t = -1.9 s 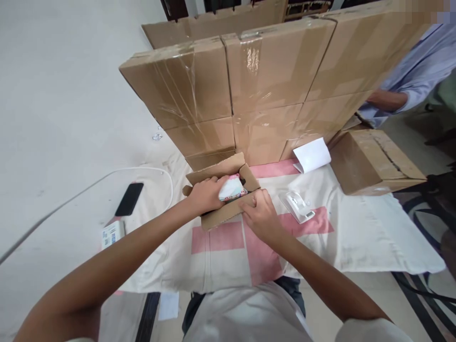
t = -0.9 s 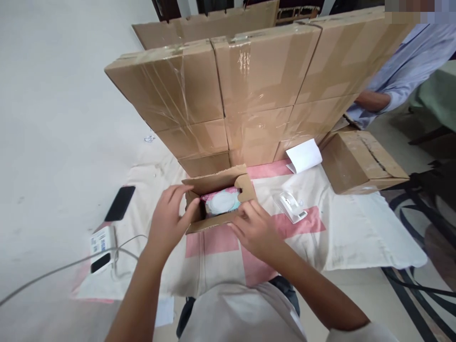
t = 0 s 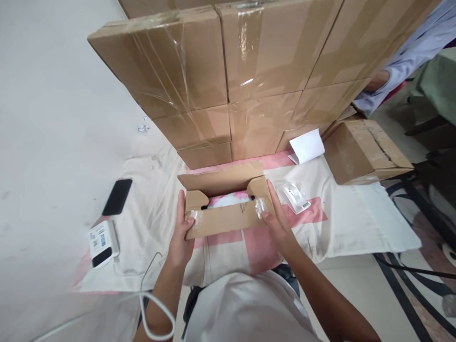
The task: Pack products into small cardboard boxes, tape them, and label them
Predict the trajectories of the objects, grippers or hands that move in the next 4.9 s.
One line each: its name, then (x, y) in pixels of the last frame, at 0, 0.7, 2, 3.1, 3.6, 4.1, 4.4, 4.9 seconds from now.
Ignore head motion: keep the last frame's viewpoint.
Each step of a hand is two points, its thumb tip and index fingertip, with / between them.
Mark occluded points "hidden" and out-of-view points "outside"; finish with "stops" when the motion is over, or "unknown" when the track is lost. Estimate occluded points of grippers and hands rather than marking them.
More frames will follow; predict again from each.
small cardboard box: (224, 204) (237, 223) stops
strip of clear tape: hidden hidden hidden hidden (306, 210) (271, 233) (247, 248) (217, 284)
left hand: (193, 214)/(180, 192) (210, 227)/(212, 223) (243, 244)/(246, 217) (242, 245)/(246, 217) (240, 244)/(245, 217) (245, 244)/(250, 240) (245, 248)/(245, 246) (211, 284)/(213, 291)
right hand: (262, 210)/(267, 182) (264, 226)/(256, 216) (292, 200)/(303, 205) (308, 207)/(312, 219) (304, 209)/(312, 223) (279, 235)/(300, 257) (249, 257)/(263, 278) (248, 243)/(254, 238)

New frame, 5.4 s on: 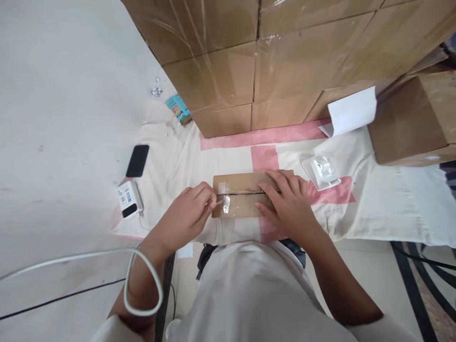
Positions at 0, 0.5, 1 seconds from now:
left hand: (213, 200)/(212, 208) (224, 201)/(220, 196) (226, 201)/(227, 177)

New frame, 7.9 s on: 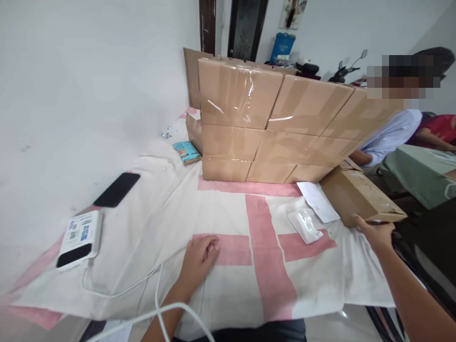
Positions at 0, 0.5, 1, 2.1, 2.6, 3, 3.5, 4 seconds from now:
small cardboard box: (366, 213) (355, 196) stops
small cardboard box: (195, 131) (195, 131) (198, 126) (181, 204) (243, 212) (240, 214) (240, 221) (245, 223)
blue and yellow packet: (187, 152) (187, 152) (189, 150) (199, 248) (240, 269) (242, 247) (244, 224) (247, 236)
left hand: (217, 246)/(219, 242) (178, 162)/(178, 162) (181, 154)/(183, 153) (198, 246)/(185, 247) (236, 284)/(224, 258) unknown

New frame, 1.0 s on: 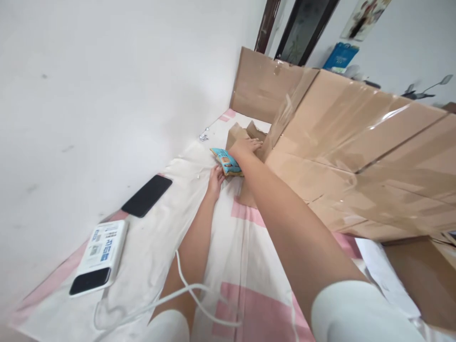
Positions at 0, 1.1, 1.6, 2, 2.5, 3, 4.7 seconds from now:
small cardboard box: (246, 140) (236, 274) (312, 298) (310, 304) (314, 321) (320, 326) (320, 330)
blue and yellow packet: (227, 162) (242, 339) outside (295, 340) (296, 298) (303, 326) (324, 331)
left hand: (218, 166)/(219, 165) (241, 332)/(225, 334) outside unknown
right hand: (227, 143)/(236, 136) (261, 332)/(253, 301) outside outside outside outside outside/(374, 302)

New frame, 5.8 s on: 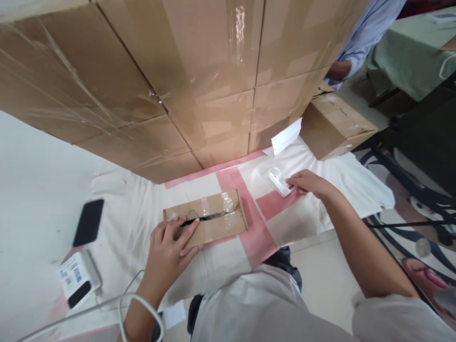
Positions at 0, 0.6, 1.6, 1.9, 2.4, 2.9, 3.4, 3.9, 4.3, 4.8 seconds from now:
strip of clear tape: hidden hidden (292, 192) (287, 201) (222, 257) (208, 265) (173, 260) (207, 223) (210, 220) (208, 218)
left hand: (196, 240)/(196, 221) (197, 240)/(198, 220) (197, 239)/(198, 219) (199, 239)/(197, 219) (222, 260)/(221, 246) (200, 271)/(201, 278) (166, 254)/(168, 260) (204, 226)/(195, 222) (209, 223)/(203, 215) (211, 219)/(199, 195)
right hand: (281, 183)/(290, 188) (286, 185)/(300, 189) (291, 189)/(302, 202) (284, 198)/(294, 212) (222, 278)/(244, 285) (207, 264)/(212, 262) (219, 223)/(217, 218) (217, 219)/(209, 203) stops

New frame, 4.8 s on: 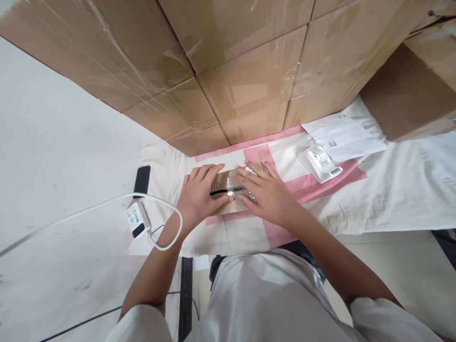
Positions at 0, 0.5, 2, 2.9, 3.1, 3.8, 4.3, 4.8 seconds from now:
small cardboard box: (231, 191) (232, 190) (232, 189) (235, 193) (236, 195) (234, 195) (237, 198) outside
left hand: (234, 194)/(224, 169) (230, 181)/(227, 174) (229, 183)/(230, 179) (232, 192)/(234, 185) (231, 193)/(234, 187) (233, 194)/(234, 187) (230, 196)/(234, 187) (233, 198)/(235, 187)
right hand: (239, 194)/(233, 179) (241, 192)/(234, 182) (344, 146)/(335, 147) (264, 197)/(259, 181) (265, 198)/(264, 184) (265, 204)/(259, 184) (267, 228)/(267, 184) outside

